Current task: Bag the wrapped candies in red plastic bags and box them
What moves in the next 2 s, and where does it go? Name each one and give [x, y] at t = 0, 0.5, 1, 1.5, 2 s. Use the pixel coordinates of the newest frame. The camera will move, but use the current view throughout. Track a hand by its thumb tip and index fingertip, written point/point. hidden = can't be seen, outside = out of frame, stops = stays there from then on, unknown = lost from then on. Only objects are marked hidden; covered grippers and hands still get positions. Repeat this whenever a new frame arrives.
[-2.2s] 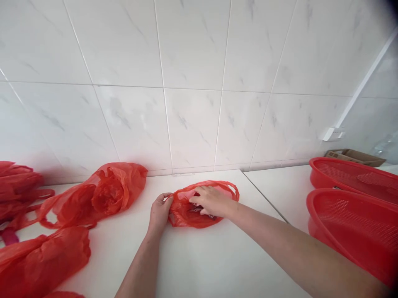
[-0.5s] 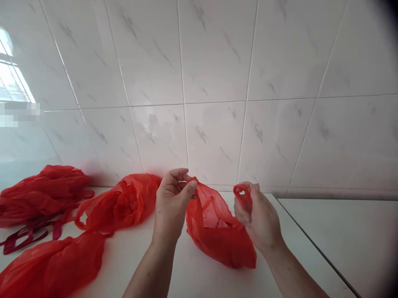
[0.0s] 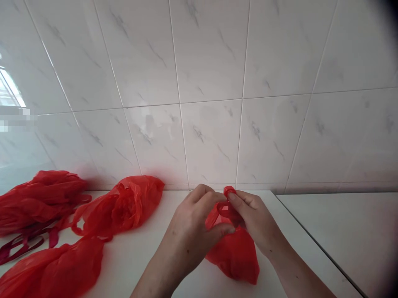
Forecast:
red plastic bag: [235, 248] [236, 246] [229, 239] [228, 236] [236, 243]
left hand: [224, 221]/[230, 205] [213, 206]/[218, 216] [211, 208]/[210, 214] [193, 234]/[189, 245] [227, 242]/[231, 215]
right hand: [228, 192]/[226, 211] [237, 206]/[226, 224] [230, 204]/[219, 197] [243, 202]/[237, 202] [248, 201]/[245, 205]

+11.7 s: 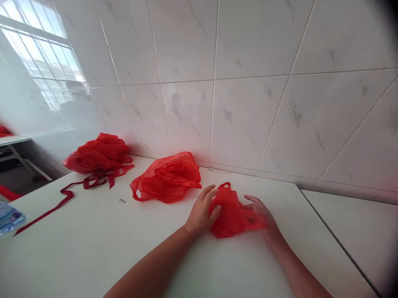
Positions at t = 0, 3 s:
red plastic bag: [233, 215] [239, 232]
left hand: [220, 211]/[220, 191] [207, 236]/[216, 228]
right hand: [250, 204]/[245, 197] [263, 231]/[273, 240]

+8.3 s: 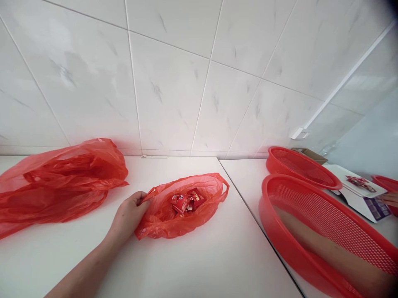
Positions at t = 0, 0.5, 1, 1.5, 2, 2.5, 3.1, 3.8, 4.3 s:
red plastic bag: [182, 208] [184, 208] [177, 209] [177, 202] [178, 207] [194, 211] [192, 210] [191, 206] hidden
left hand: [151, 202]/[150, 206] [150, 202]/[149, 207] [153, 202]/[151, 198] [129, 173]/[127, 164] [177, 161]/[178, 147] [185, 192]/[191, 190] [173, 185]/[177, 189] [165, 198]/[171, 204] [158, 232]/[161, 225]

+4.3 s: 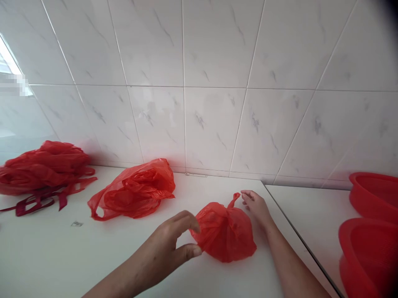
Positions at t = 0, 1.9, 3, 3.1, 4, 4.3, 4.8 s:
large red bag of spare bags: [134, 191] [141, 188] [162, 199] [162, 189] [145, 193] stops
red plastic bag: hidden hidden [245, 178] [244, 179] [218, 198] [213, 201] [217, 215]
left hand: [196, 249]/[198, 242] [148, 187]/[149, 189] [186, 223]/[187, 193] [174, 205]/[176, 194] [182, 196]/[180, 198] [184, 196]/[183, 197] [176, 195]/[177, 191]
right hand: [243, 195]/[240, 193] [229, 207]/[226, 207] [229, 191]/[219, 186] [235, 192]/[229, 190] [239, 194]/[234, 202] [244, 186]/[248, 182] [236, 207]/[233, 207]

